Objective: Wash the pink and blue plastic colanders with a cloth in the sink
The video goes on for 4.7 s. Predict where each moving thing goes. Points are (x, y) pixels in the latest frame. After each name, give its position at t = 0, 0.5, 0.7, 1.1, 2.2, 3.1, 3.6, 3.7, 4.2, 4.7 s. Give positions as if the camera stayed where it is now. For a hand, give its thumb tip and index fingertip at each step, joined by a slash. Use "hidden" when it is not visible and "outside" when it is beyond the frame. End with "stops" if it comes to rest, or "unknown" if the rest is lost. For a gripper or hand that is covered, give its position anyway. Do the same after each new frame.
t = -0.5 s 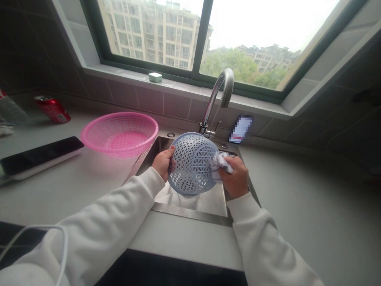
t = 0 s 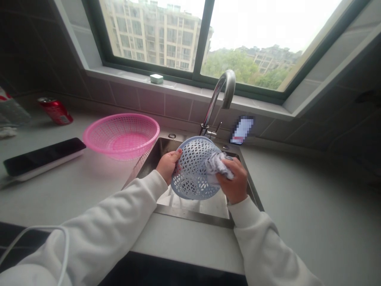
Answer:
blue plastic colander: (196, 168) (199, 167) (200, 173) (190, 172) (205, 175) (219, 172) (221, 168) (219, 168) (221, 166) (218, 169)
white and gray striped cloth: (218, 167) (236, 165) (242, 162) (208, 170) (204, 170) (208, 177) (210, 186) (212, 186) (216, 183) (218, 181)
left hand: (184, 147)/(182, 158) (180, 146)/(176, 165) (184, 162)/(172, 173) (193, 172)/(183, 179) (195, 166)/(193, 147) (201, 196)/(207, 161) (202, 198)/(211, 165) (201, 201)/(210, 165) (201, 201)/(199, 152) (202, 197)/(203, 156)
right hand: (220, 170)/(218, 163) (240, 160)/(240, 159) (245, 161)/(245, 159) (211, 173)/(210, 166) (207, 171)/(210, 161) (207, 171)/(212, 160) (210, 168)/(208, 164) (214, 166)/(211, 163) (218, 169)/(216, 164) (215, 172)/(218, 164)

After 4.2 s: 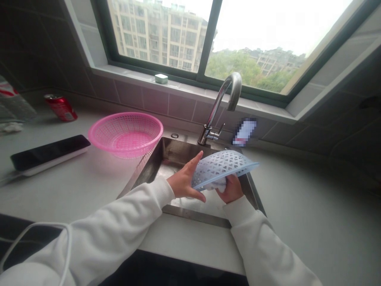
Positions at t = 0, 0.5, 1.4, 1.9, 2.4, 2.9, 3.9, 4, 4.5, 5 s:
white and gray striped cloth: (218, 184) (220, 182) (226, 179) (227, 180) (212, 184) (208, 184) (225, 182) (223, 183) (215, 185) (210, 188)
left hand: (203, 202)/(202, 153) (205, 197)/(206, 157) (205, 192)/(204, 157) (208, 195)/(203, 155) (207, 194)/(204, 158) (204, 191)/(204, 159) (206, 193)/(206, 158) (207, 195)/(207, 159) (205, 193)/(204, 159) (204, 192)/(204, 157)
right hand: (221, 170)/(218, 165) (218, 173)/(221, 165) (216, 177)/(222, 168) (220, 170)/(222, 163) (216, 170)/(217, 162) (210, 174)/(214, 164) (224, 165)/(221, 160) (222, 167)/(221, 160) (213, 172)/(215, 164) (212, 173)/(212, 165)

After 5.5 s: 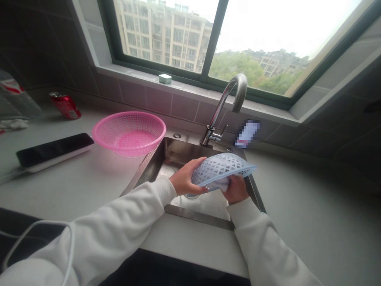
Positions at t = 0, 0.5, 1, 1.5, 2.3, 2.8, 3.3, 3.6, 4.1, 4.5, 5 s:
blue plastic colander: (222, 171) (230, 169) (229, 170) (224, 173) (224, 171) (223, 168) (221, 171) (216, 170) (219, 171) (219, 173) (223, 173)
white and gray striped cloth: (224, 185) (235, 181) (222, 184) (210, 188) (211, 185) (216, 182) (225, 180) (214, 180) (222, 182) (222, 177) (222, 181)

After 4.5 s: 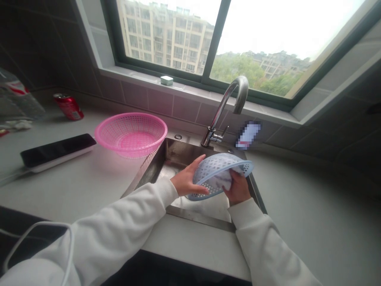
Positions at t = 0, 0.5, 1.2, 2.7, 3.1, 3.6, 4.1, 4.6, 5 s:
white and gray striped cloth: (223, 179) (223, 182) (223, 185) (207, 194) (212, 190) (219, 184) (227, 181) (210, 190) (217, 185)
right hand: (223, 167)/(221, 161) (217, 177)/(219, 170) (216, 178)/(218, 170) (207, 178)/(208, 170) (212, 175)/(212, 168) (216, 174)/(216, 167) (218, 173)/(216, 166) (211, 177)/(209, 169) (212, 174)/(211, 167)

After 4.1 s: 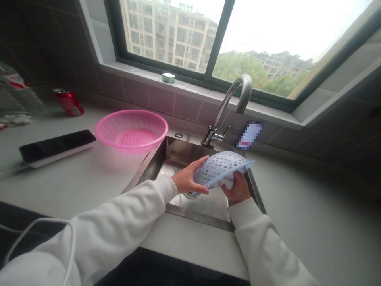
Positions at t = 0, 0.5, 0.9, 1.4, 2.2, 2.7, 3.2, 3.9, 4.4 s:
blue plastic colander: (222, 169) (224, 175) (225, 172) (223, 173) (222, 174) (222, 172) (219, 176) (224, 180) (224, 179)
white and gray striped cloth: (227, 180) (210, 190) (217, 184) (208, 189) (208, 190) (204, 192) (222, 164) (214, 168) (224, 166)
left hand: (209, 193)/(207, 156) (209, 190)/(209, 158) (211, 195)/(209, 156) (211, 193)/(208, 155) (211, 192)/(207, 156) (209, 182)/(204, 154) (207, 176)/(204, 153) (210, 177)/(208, 155) unknown
right hand: (218, 173)/(217, 165) (211, 176)/(210, 169) (213, 173)/(211, 167) (212, 175)/(213, 167) (211, 174)/(213, 167) (200, 187)/(198, 178) (225, 167)/(224, 159) (217, 170)/(214, 162) (225, 167)/(224, 159)

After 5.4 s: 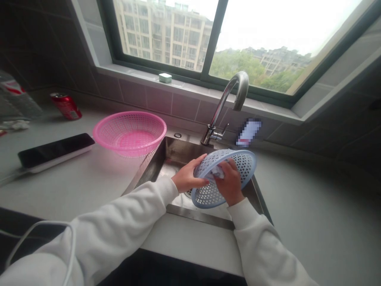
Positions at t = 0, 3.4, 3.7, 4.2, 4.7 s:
blue plastic colander: (223, 176) (196, 175) (197, 171) (201, 176) (204, 176)
white and gray striped cloth: (215, 172) hidden (241, 164) (220, 167) (238, 167)
left hand: (209, 182)/(207, 154) (191, 162)/(193, 162) (199, 167)/(199, 159) (206, 179)/(210, 171) (203, 174)/(207, 164)

